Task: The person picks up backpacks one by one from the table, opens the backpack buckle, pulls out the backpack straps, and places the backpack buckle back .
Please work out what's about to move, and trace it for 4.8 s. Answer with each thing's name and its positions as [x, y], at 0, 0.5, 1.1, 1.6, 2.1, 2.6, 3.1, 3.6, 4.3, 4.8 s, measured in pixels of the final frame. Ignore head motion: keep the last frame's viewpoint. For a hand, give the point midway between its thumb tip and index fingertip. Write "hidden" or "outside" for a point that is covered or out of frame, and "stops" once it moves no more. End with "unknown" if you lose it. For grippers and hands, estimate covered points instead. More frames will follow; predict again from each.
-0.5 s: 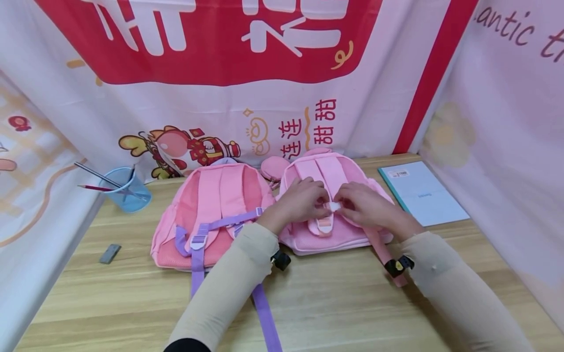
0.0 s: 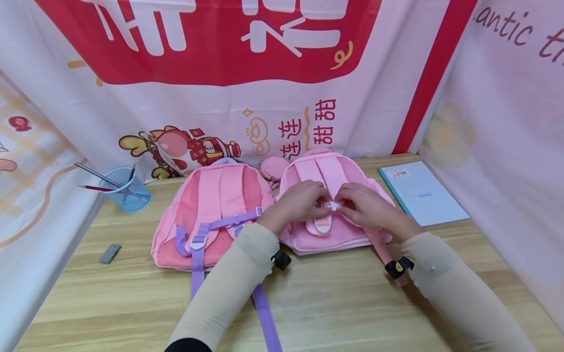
left hand: [324, 208] [325, 209] [322, 210] [319, 213] [317, 213] [318, 211] [320, 202] [318, 190] [318, 186] [318, 184]
right hand: [331, 208] [329, 209] [333, 203] [340, 201] [345, 206] [343, 207] [337, 202] [325, 199] [335, 184] [333, 183]

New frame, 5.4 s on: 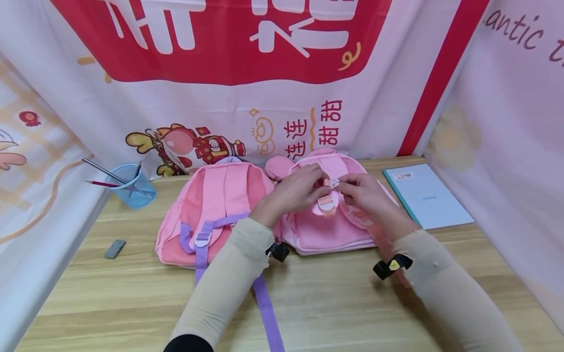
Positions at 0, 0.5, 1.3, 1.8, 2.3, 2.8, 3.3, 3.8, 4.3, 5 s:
left hand: [325, 187] [324, 189] [325, 189] [324, 195] [324, 199] [325, 203] [331, 189] stops
right hand: [330, 183] [341, 187] [335, 185] [332, 187] [335, 186] [337, 187] [339, 186] [344, 190] [338, 190] [337, 187]

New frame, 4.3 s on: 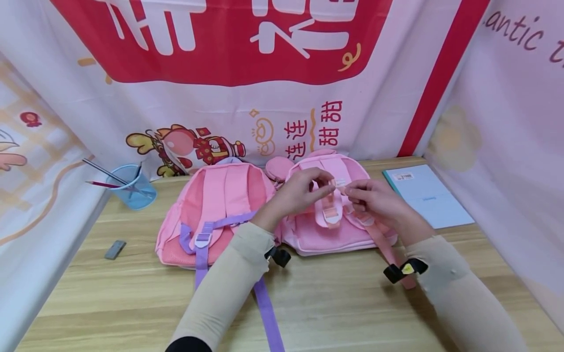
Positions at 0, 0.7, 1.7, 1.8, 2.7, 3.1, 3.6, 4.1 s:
right hand: [338, 191] [338, 188] [338, 184] [338, 185] [344, 180] [344, 179] [343, 180] [347, 182]

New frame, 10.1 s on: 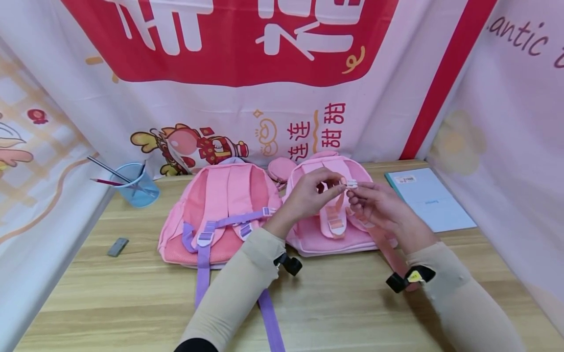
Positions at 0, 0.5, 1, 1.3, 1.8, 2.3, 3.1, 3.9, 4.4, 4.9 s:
right hand: [344, 184] [346, 184] [343, 184] [343, 183] [347, 180] [349, 181] [358, 177] [354, 182] stops

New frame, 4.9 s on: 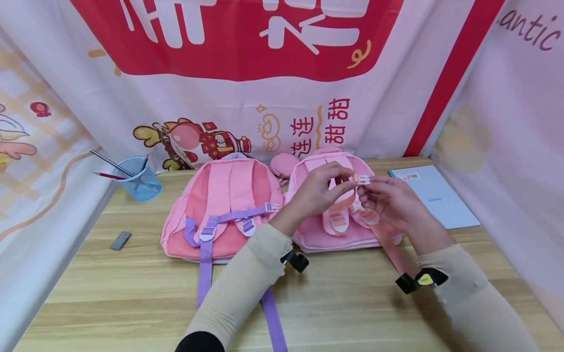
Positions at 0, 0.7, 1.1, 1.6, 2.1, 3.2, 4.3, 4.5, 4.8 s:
left hand: [351, 181] [351, 180] [352, 184] [350, 186] [352, 187] [348, 204] [339, 210] stops
right hand: [357, 181] [359, 177] [363, 178] [367, 181] [371, 180] [394, 184] [397, 195] [396, 198] [394, 202]

